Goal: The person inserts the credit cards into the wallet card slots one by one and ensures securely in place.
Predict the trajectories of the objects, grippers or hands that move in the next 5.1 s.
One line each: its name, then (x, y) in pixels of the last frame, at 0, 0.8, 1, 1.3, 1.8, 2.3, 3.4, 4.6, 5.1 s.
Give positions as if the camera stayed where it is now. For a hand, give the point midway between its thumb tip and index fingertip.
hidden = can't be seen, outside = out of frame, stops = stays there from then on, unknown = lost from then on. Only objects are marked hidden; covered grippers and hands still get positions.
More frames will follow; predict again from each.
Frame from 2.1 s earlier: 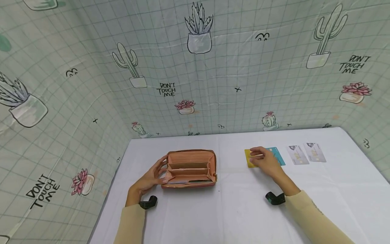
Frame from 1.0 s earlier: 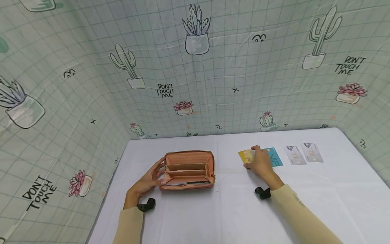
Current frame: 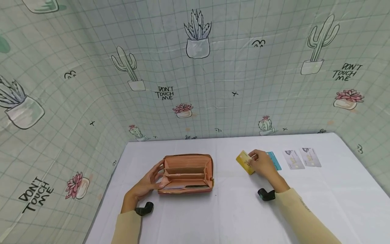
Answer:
yellow credit card: (246, 163) (233, 153) (226, 150) (217, 148) (196, 150) (185, 150) (179, 154) (177, 156) (176, 157)
right hand: (250, 158) (238, 149) (232, 147) (222, 145) (202, 147) (190, 147) (184, 150) (179, 154) (178, 156)

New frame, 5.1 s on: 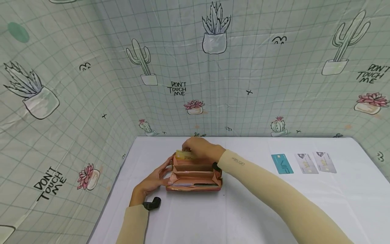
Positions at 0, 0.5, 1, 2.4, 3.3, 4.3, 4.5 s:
right hand: (187, 153) (188, 153) (188, 152) (187, 161) (239, 148) (281, 161) (281, 162)

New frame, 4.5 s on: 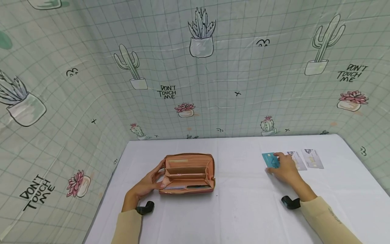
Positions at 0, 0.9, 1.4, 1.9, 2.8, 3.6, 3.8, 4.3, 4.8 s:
teal credit card: (272, 161) (268, 163) (268, 166) (254, 160) (210, 149) (201, 152) (202, 153) (200, 155) (199, 156)
right hand: (271, 160) (271, 163) (272, 161) (256, 154) (214, 145) (206, 148) (205, 148) (203, 150) (200, 153)

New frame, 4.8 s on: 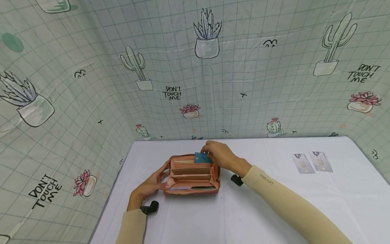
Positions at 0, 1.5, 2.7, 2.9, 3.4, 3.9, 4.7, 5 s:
right hand: (205, 154) (207, 156) (208, 159) (213, 156) (248, 154) (285, 158) (299, 163) (300, 162)

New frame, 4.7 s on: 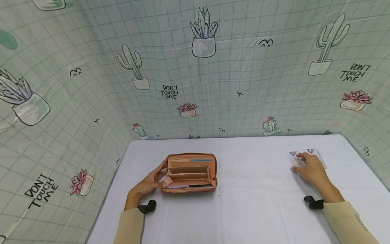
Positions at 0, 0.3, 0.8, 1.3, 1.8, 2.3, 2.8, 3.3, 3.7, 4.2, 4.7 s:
silver credit card: (298, 161) (297, 160) (296, 160) (296, 159) (295, 160) (294, 164) (284, 164) (259, 158) (238, 153) (213, 150) (194, 151)
right hand: (294, 161) (295, 160) (296, 158) (297, 159) (297, 160) (297, 158) (287, 157) (263, 153) (241, 149) (217, 144) (198, 145)

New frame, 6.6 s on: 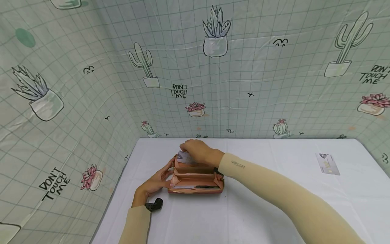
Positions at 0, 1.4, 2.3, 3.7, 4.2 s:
right hand: (187, 152) (186, 155) (189, 156) (189, 161) (217, 150)

